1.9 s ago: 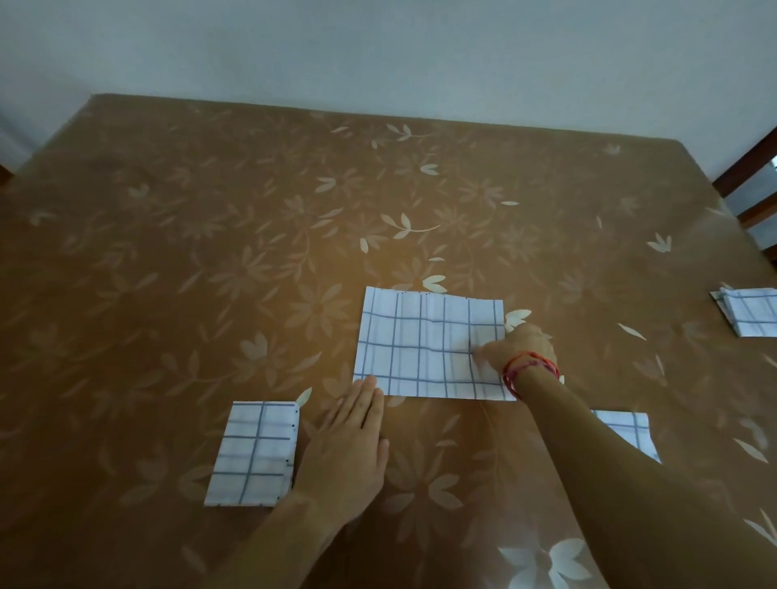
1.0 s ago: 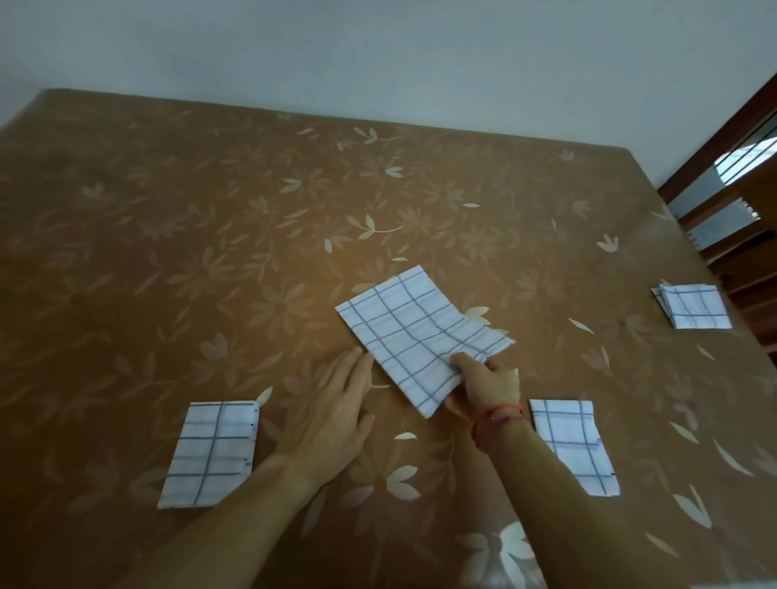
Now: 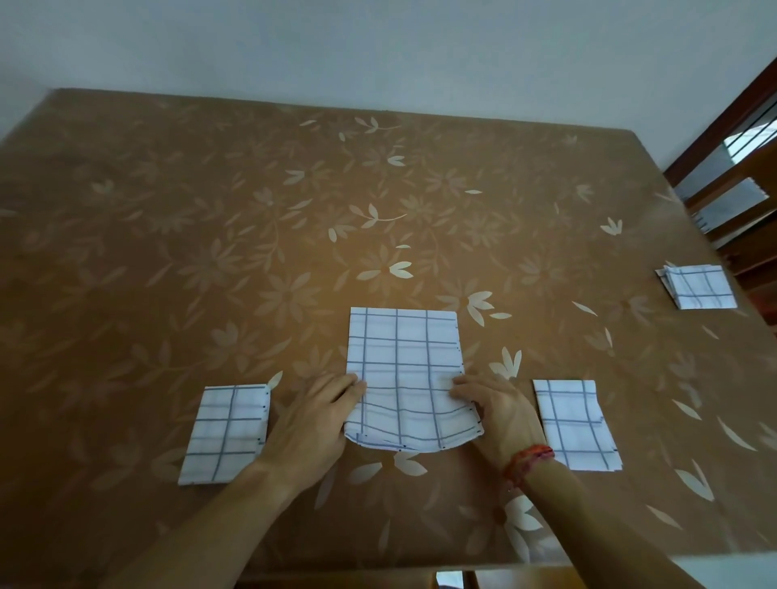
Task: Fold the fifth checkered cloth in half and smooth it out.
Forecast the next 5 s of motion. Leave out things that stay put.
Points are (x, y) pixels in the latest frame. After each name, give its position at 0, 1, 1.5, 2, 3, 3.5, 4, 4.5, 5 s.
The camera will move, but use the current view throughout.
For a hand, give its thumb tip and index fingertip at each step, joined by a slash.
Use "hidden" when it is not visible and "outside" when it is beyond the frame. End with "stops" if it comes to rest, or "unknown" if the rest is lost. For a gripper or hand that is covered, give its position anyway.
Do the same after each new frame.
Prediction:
white checkered cloth: (408, 379) (403, 345) (413, 340) (413, 339) (399, 342) (400, 342) (400, 341) (409, 344) (418, 352)
left hand: (338, 411)/(362, 373) (345, 358)/(343, 329) (351, 350)/(351, 319) (353, 348)/(346, 325) (353, 352)/(353, 313) (350, 347)/(349, 312) (351, 348)/(351, 308) (362, 341)/(355, 295) (387, 411)/(393, 359)
right hand: (456, 413)/(450, 394) (447, 349)/(466, 320) (366, 342)/(370, 313) (363, 349)/(372, 310) (410, 353)/(424, 298) (409, 348)/(422, 304) (406, 335)/(414, 310) (437, 318)/(440, 324) (441, 374)/(444, 370)

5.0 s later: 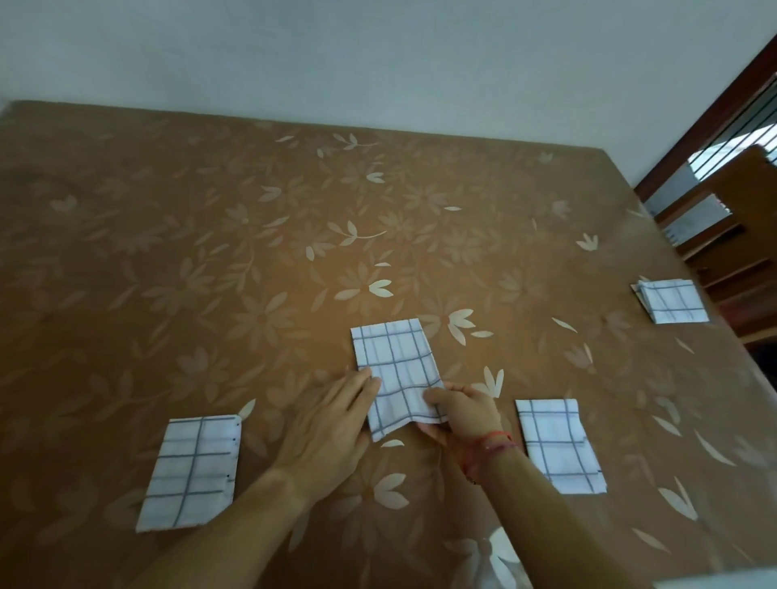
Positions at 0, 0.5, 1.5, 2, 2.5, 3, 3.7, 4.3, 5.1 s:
white checkered cloth: (398, 375) (395, 394) (391, 381) (386, 376) (403, 364) (404, 361) (383, 376) (382, 374) (353, 382)
left hand: (366, 439)/(372, 384) (356, 442)/(365, 405) (355, 394)/(354, 367) (348, 389)/(344, 359) (354, 388)/(358, 356) (348, 388)/(357, 351) (353, 379)/(359, 343) (356, 385)/(370, 334) (335, 358)/(320, 314)
right hand: (422, 398)/(425, 393) (398, 449)/(423, 393) (423, 397)/(432, 395) (417, 383)/(426, 351) (365, 379)/(362, 343) (361, 378)/(369, 341) (390, 385)/(408, 342) (386, 383)/(401, 333) (391, 368)/(377, 365)

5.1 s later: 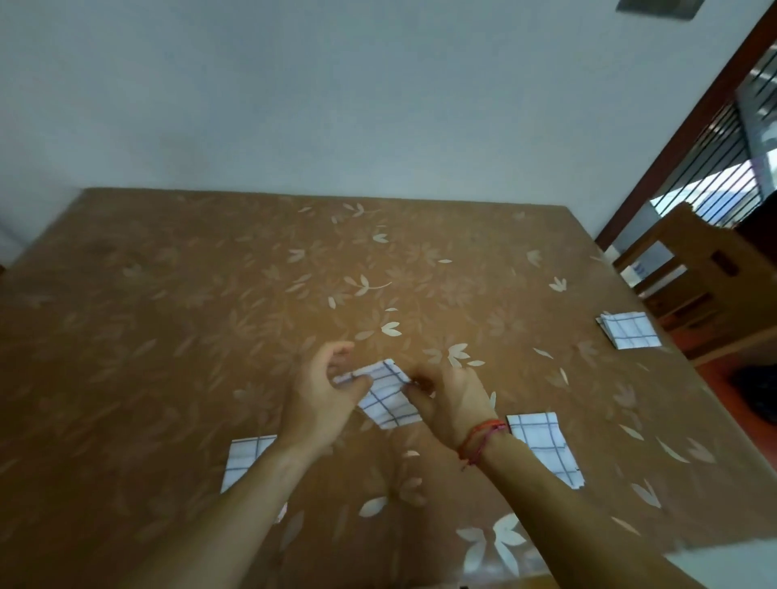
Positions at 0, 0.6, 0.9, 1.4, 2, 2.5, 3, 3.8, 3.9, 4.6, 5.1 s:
white checkered cloth: (384, 393) (325, 433) (266, 490) outside hidden hidden hidden hidden hidden outside outside
left hand: (371, 376)/(360, 346) (276, 422)/(276, 413) (214, 474)/(209, 468) outside unknown
right hand: (410, 383)/(400, 382) (369, 427)/(368, 439) (325, 466)/(318, 482) outside unknown

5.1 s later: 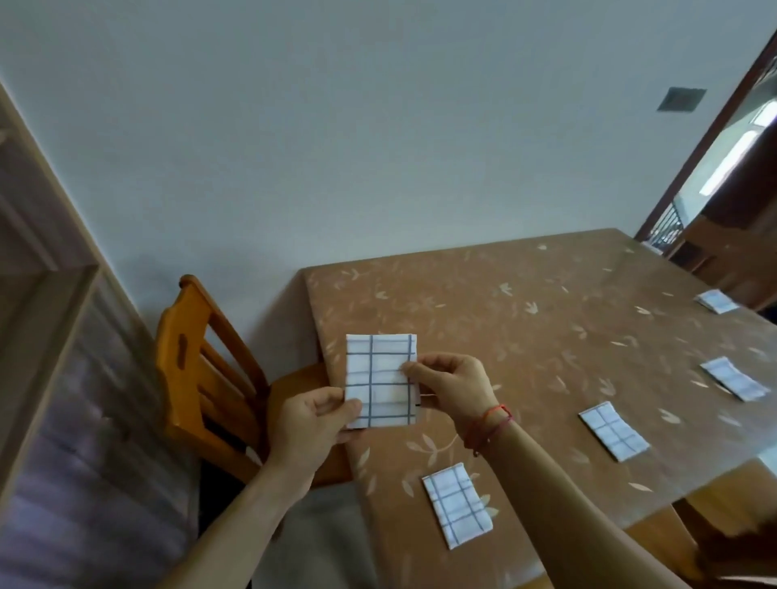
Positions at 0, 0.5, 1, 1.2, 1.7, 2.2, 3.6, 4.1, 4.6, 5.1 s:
white checkered cloth: (381, 380) (391, 335) (374, 318) (373, 313) (377, 309) (378, 313) (374, 316) (374, 312) stops
left hand: (358, 401)/(361, 394) (381, 356)/(379, 349) (352, 314)/(359, 306) (352, 306)/(354, 298) (358, 311)/(355, 307) (358, 312)/(357, 309) (363, 320)/(363, 307) (357, 321)/(358, 307) (351, 302)/(354, 306) (350, 304)/(354, 307)
right hand: (401, 368)/(404, 371) (408, 322)/(410, 323) (390, 309)/(390, 309) (388, 305)/(387, 305) (392, 307)/(393, 306) (395, 309)/(393, 309) (378, 315)/(383, 302) (383, 322)/(389, 309) (392, 290)/(390, 308) (395, 289)/(385, 301)

